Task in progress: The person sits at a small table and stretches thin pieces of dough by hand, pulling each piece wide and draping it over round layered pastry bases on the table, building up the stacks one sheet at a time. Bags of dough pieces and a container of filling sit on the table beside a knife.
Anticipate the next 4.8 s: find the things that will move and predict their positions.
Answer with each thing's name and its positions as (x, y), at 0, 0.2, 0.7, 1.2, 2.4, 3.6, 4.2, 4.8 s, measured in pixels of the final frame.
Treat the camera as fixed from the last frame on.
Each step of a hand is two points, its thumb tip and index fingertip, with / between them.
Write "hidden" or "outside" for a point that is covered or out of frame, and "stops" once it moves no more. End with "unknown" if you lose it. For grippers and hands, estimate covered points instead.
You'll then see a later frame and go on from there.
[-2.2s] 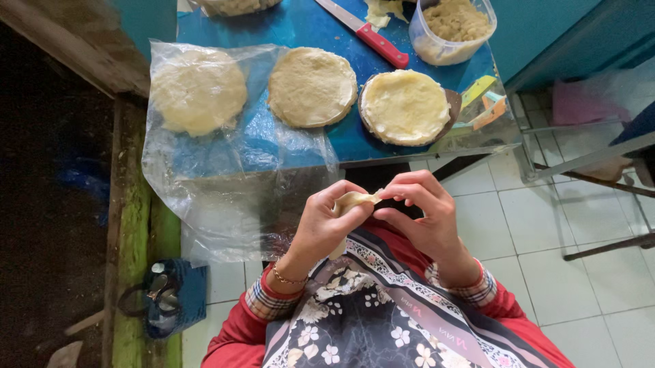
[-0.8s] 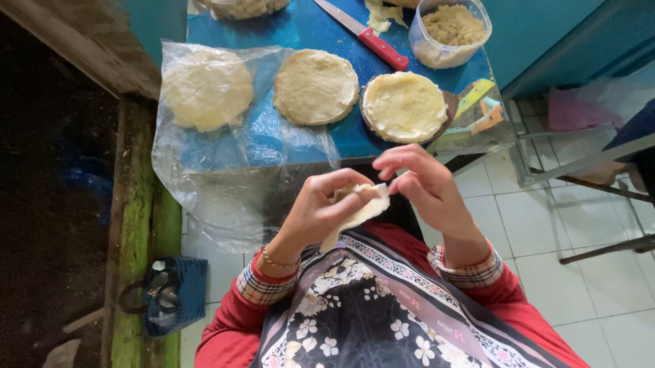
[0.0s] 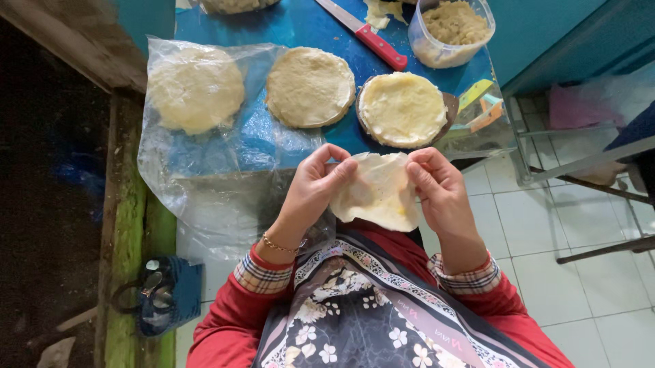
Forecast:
thin round dough sheet: (377, 190) (384, 187) (397, 184) (405, 207) (407, 108) (403, 111) stops
left hand: (352, 163)/(351, 165) (352, 160)/(363, 157) (358, 172)/(367, 155) (376, 211)/(384, 169) (382, 120)/(382, 119) (375, 153)/(378, 141) (332, 124)/(332, 109) (316, 111)/(313, 113)
right hand: (414, 164)/(409, 161) (419, 155)/(415, 154) (431, 152)/(425, 151) (437, 168)/(430, 166) (435, 122)/(436, 113) (425, 137)/(423, 124) (378, 98)/(379, 81) (352, 135)/(350, 126)

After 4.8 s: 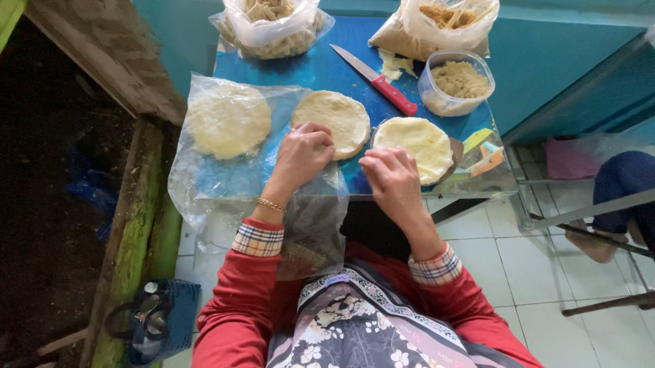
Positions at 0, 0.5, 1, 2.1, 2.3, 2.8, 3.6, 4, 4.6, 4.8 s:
thin round dough sheet: (333, 122) (334, 124) (343, 112) (364, 45) (414, 147) (424, 150) (418, 150) (410, 147) stops
left hand: (331, 146)/(328, 148) (325, 136)/(321, 135) (331, 83)/(327, 83) (356, 34)/(358, 28) (410, 100)/(410, 90) (413, 106)/(408, 109) (384, 144)/(392, 131) (397, 164)/(398, 132) (349, 149)/(342, 144) (352, 146)/(343, 143)
right hand: (363, 170)/(362, 162) (351, 173)/(335, 152) (351, 176)/(335, 154) (361, 162)/(382, 130) (418, 157)/(417, 121) (429, 134)/(430, 132) (429, 136)/(443, 118) (415, 155)/(427, 126) (402, 162)/(407, 148) (389, 164)/(390, 153)

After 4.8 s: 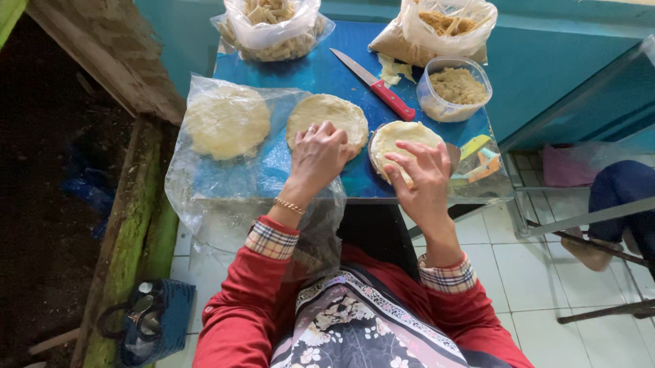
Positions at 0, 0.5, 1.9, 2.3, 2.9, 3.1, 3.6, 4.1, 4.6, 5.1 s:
thin round dough sheet: (330, 123) (329, 125) (321, 65) (359, 100) (427, 161) (418, 154) (408, 151) stops
left hand: (350, 149)/(341, 146) (340, 153)/(334, 149) (319, 7)/(319, 4) outside (429, 136)/(427, 117) (417, 124)/(416, 111) (390, 128)/(398, 112) (408, 167)/(412, 139) (348, 153)/(346, 143) (344, 157)/(337, 153)
right hand: (387, 168)/(387, 157) (387, 163)/(384, 153) (342, 177)/(331, 152) (338, 160)/(338, 139) (452, 136)/(448, 136) (432, 124)/(430, 125) (420, 132)/(424, 130) (430, 131)/(432, 125) (444, 133)/(443, 126) (380, 157)/(379, 150)

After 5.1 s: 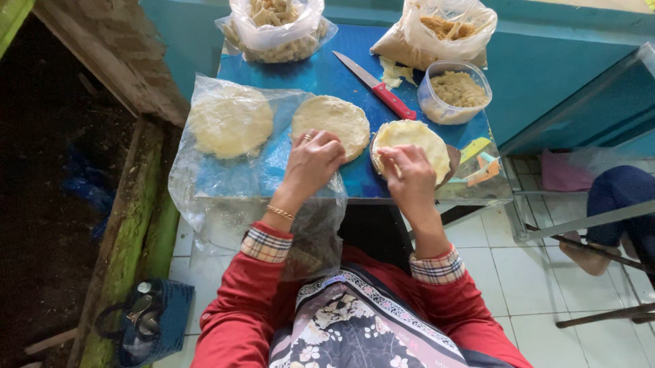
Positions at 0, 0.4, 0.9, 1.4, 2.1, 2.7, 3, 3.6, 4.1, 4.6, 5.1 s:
thin round dough sheet: (332, 125) (332, 124) (336, 126) (298, 68) (358, 170) (355, 194) (361, 195) (363, 199) (364, 202) (367, 210) (378, 216)
left hand: (345, 158)/(339, 154) (352, 149)/(346, 150) (323, 119)/(323, 121) (264, 72)/(269, 64) (350, 185)/(351, 182) (341, 186)/(342, 185) (361, 201)/(354, 190) (359, 207)/(356, 189) (355, 205)/(352, 195) (350, 201)/(350, 200) (359, 215)/(359, 212)
right hand: (381, 158)/(380, 151) (374, 161)/(372, 154) (355, 157)/(344, 139) (348, 153)/(343, 135) (355, 195)/(362, 185) (376, 185)/(370, 183) (366, 196)/(365, 193) (368, 195)/(367, 191) (365, 197)/(364, 196) (384, 194)/(377, 193) (386, 189)/(380, 191)

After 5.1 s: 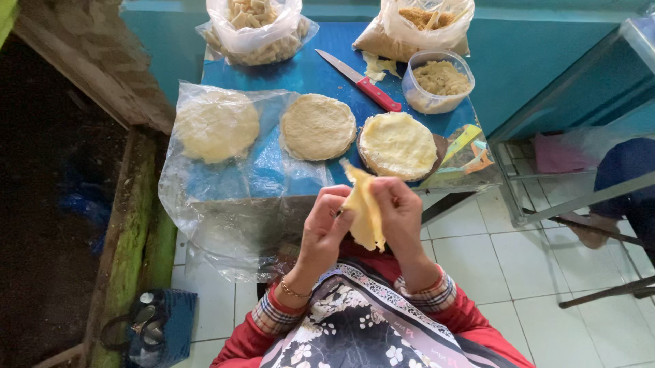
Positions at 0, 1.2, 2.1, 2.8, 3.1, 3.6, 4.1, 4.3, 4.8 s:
thin round dough sheet: (366, 209) (448, 191) (399, 209) (350, 209) (353, 218) (358, 214) (388, 199) (385, 198) (394, 216)
left hand: (351, 210)/(351, 207) (303, 106)/(293, 92) (363, 207)/(369, 205) (338, 190)/(381, 181) (328, 181)/(388, 179) (318, 184)/(380, 179) (356, 210)/(370, 197) (356, 211)/(368, 195) (363, 218)/(376, 204)
right hand: (378, 182)/(372, 185) (483, 169)/(459, 156) (420, 181)/(412, 177) (360, 235)/(353, 223) (410, 185)/(407, 177) (395, 186)/(393, 188) (431, 165)/(424, 169) (429, 166)/(426, 170) (441, 194)/(428, 191)

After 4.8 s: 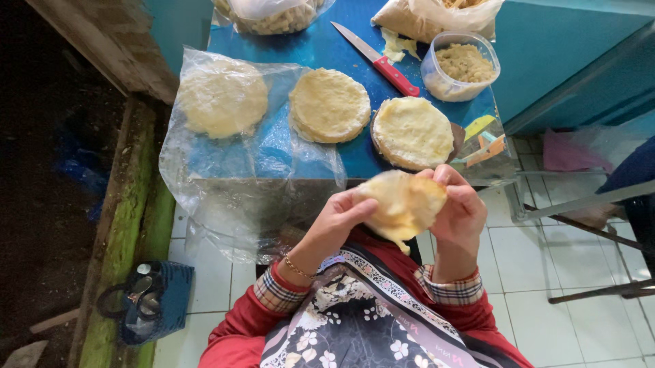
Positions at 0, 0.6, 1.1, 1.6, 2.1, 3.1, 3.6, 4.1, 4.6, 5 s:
thin round dough sheet: (401, 205) (373, 196) (387, 206) (388, 197) (393, 194) (374, 197) (391, 211) (392, 201) (406, 179) (411, 132)
left hand: (369, 205)/(383, 192) (359, 188)/(369, 176) (359, 198)/(356, 172) (355, 192)/(359, 187) (354, 196)/(364, 190) (354, 192)/(365, 177) (366, 205)/(379, 183) (379, 218)/(380, 194) (381, 182)/(385, 160) (393, 113)/(393, 90)
right hand: (452, 187)/(439, 182) (414, 188)/(429, 169) (409, 186)/(402, 171) (416, 178)/(410, 169) (425, 173)/(419, 168) (412, 193)/(406, 187) (426, 192)/(425, 171) (434, 178)/(436, 175) (446, 167)/(448, 164) (444, 130)/(447, 122)

